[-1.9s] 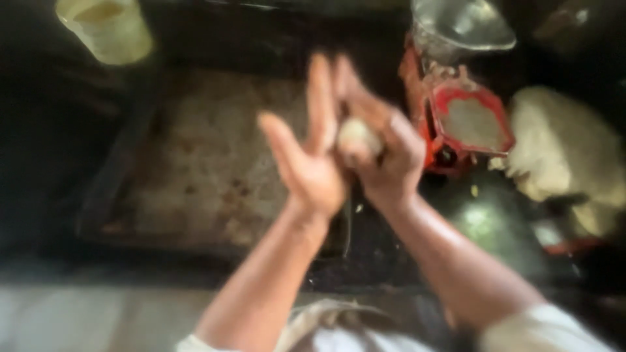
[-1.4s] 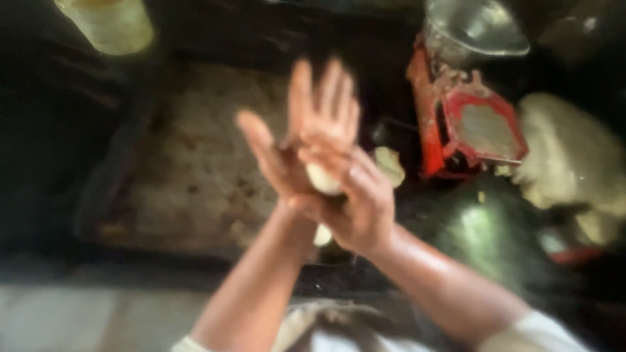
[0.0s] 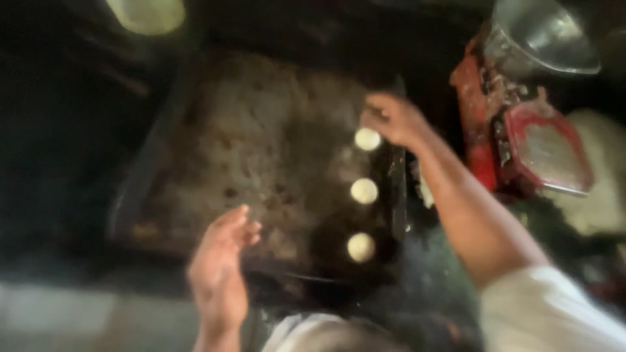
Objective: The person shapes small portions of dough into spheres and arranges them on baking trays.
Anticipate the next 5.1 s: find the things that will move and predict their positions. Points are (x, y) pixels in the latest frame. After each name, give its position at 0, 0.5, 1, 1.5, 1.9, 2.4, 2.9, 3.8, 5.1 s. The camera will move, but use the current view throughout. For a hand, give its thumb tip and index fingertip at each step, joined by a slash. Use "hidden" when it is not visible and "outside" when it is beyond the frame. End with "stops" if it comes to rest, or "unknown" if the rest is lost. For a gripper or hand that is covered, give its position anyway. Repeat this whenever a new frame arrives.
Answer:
pale dough portion: hidden hidden hidden hidden outside (586, 152) stops
pale dough portion: (426, 186) (426, 186) (427, 179) (415, 211) (413, 207) (429, 218) stops
left hand: (228, 257)/(238, 218) (282, 240)/(290, 219) (405, 228)/(412, 220) (418, 193)/(420, 206) (427, 209)/(426, 214) (439, 245)/(435, 243) (411, 252)/(415, 254) (412, 257)/(414, 255) (421, 272)/(422, 275)
right hand: (362, 131)/(364, 111) (433, 134)/(429, 142) (418, 192)/(419, 180) (412, 257)/(411, 253) outside outside (540, 238)/(532, 230) (583, 179)/(583, 178) (578, 277)/(569, 265)

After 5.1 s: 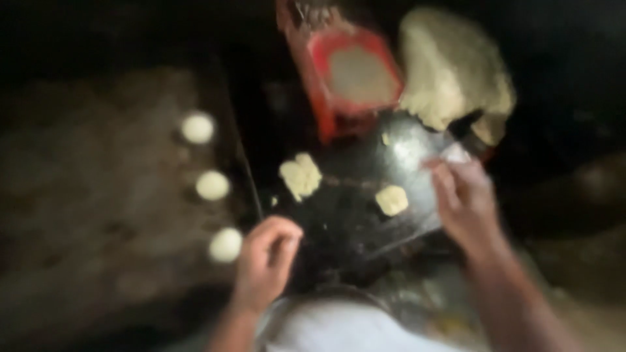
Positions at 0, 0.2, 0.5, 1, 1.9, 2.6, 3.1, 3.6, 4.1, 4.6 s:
pale dough portion: (391, 200) (391, 200) (388, 203) (374, 208) (254, 204) (230, 179) (215, 165) (188, 186) (157, 166) (117, 38)
left hand: (292, 240)/(295, 241) (293, 240)/(296, 242) (296, 241)/(297, 246) (309, 229)/(307, 211) (124, 145)/(164, 19) (124, 148)/(169, 48) (59, 158)/(120, 39) (56, 175)/(116, 72) (8, 209)/(79, 95) outside
right hand: (433, 174)/(428, 165) (385, 151)/(399, 126) (379, 163)/(377, 150) (374, 206)/(370, 182) (273, 186)/(241, 139) (207, 150)/(208, 97) (201, 182)/(199, 133) (161, 188)/(171, 130) (118, 212)/(116, 143) (147, 54)/outside

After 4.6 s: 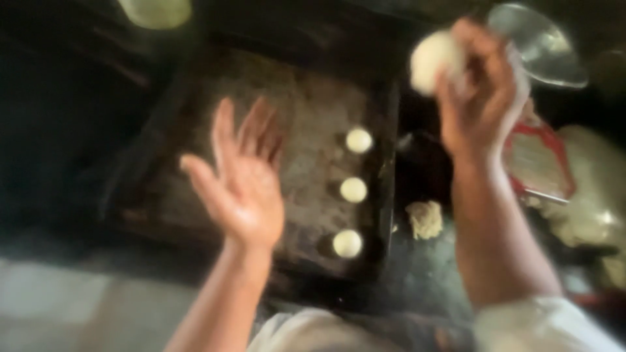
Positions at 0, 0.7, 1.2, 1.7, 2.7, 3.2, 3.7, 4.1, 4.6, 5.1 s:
pale dough portion: (437, 64) (363, 100) (368, 93) (368, 97) (368, 109) stops
pale dough portion: (424, 219) (424, 219) (424, 219) (424, 219) (424, 219) (416, 209) (441, 245) (424, 241) outside (564, 178)
small dough scrap: hidden hidden hidden hidden hidden hidden hidden hidden (433, 250) (450, 249)
left hand: (182, 165)/(230, 98) (163, 257)/(180, 212) (174, 252)/(186, 219) (185, 253)/(198, 226) (249, 241)/(258, 227) (402, 229)/(406, 225) (444, 228)/(447, 219) (418, 216)/(433, 220) (447, 244)/(451, 243) (417, 255)/(423, 255)
right hand: (438, 79)/(448, 42) (361, 109)/(358, 87) (376, 51)/(375, 54) (370, 86)/(368, 75) (450, 149)/(446, 152) (418, 211)/(414, 206) (427, 264)/(430, 251) (422, 260)/(415, 250) outside (506, 224)/(505, 219)

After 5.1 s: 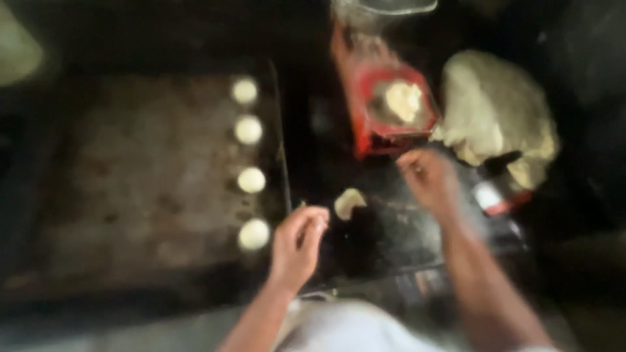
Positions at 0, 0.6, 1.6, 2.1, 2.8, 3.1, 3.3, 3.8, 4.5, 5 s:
pale dough portion: (403, 101) (403, 101) (403, 101) (403, 101) (403, 101) (403, 101) (403, 101) (403, 101) (383, 106) (384, 225)
small dough scrap: (349, 202) (349, 202) (362, 201) (369, 200) (372, 180) (382, 173) (371, 177) (357, 157) (326, 144) (326, 144)
left hand: (320, 219)/(327, 216) (343, 203)/(337, 183) (352, 221)/(351, 200) (345, 222)/(337, 193) (341, 229)/(331, 194) (345, 227)/(337, 196) (348, 223)/(340, 198) (339, 221)/(329, 193) (344, 221)/(336, 201) (346, 222)/(343, 206)
right hand: (405, 160)/(404, 156) (342, 209)/(342, 206) (496, 62)/(501, 55) (370, 201)/(369, 196) (378, 182)/(376, 177) (403, 149)/(401, 146) (371, 191)/(370, 179) (354, 174)/(360, 171) (394, 117)/(391, 100) (398, 238)/(393, 213)

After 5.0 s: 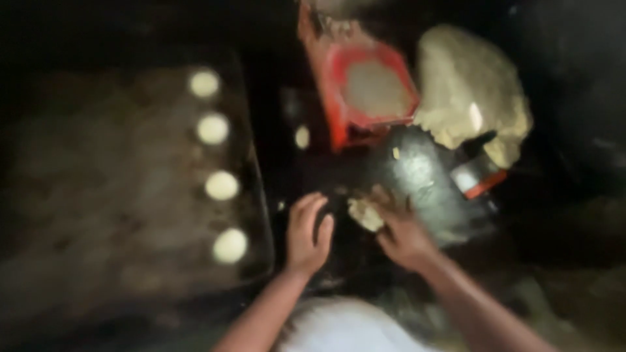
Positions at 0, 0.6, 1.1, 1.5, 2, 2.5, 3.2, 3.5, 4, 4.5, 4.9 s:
pale dough portion: (366, 213) (364, 206) (365, 206) (369, 213) (366, 207) (311, 215) (220, 199) (214, 185) (205, 165) (197, 149) (186, 140)
left hand: (327, 214)/(322, 197) (322, 212)/(321, 200) (366, 247)/(364, 222) (361, 246)/(365, 221) (349, 233)/(348, 211) (291, 187)/(274, 117) (106, 157)/(150, 43) (136, 168)/(176, 57) (123, 175)/(171, 65) (19, 172)/(67, 50) (40, 178)/(85, 67)
right hand: (381, 223)/(374, 198) (345, 190)/(344, 164) (379, 236)/(377, 221) (411, 280)/(404, 275) (402, 195)/(414, 178) (332, 217)/(330, 167) (250, 247)/(214, 197) (241, 186)/(221, 142) (164, 247)/(128, 218) (171, 166)/(159, 116) (137, 178)/(141, 113)

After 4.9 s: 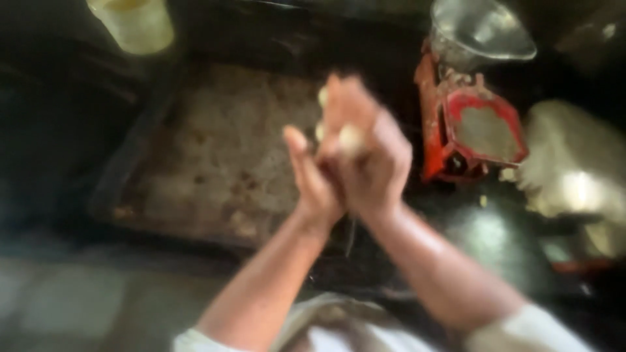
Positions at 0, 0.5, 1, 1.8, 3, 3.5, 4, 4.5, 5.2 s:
pale dough portion: (351, 140) (323, 148) (284, 191) (289, 215) stops
rough dough chunk: hidden hidden hidden hidden hidden (575, 205) (476, 266) (564, 158) (497, 127)
left hand: (261, 138)/(309, 78) (216, 142)/(273, 73) (197, 144)/(260, 81) (237, 186)/(230, 160) (312, 226)/(312, 216) (350, 248)/(348, 234) (398, 241)/(396, 225) (374, 239)/(374, 226) (394, 242)/(392, 232)
right hand: (320, 155)/(341, 113) (288, 173)/(306, 131) (263, 202)/(278, 149) (316, 234)/(313, 211) (497, 237)/(495, 232) (553, 203)/(562, 195) (488, 255)/(487, 249) (595, 164)/(597, 158) (460, 252)/(454, 245)

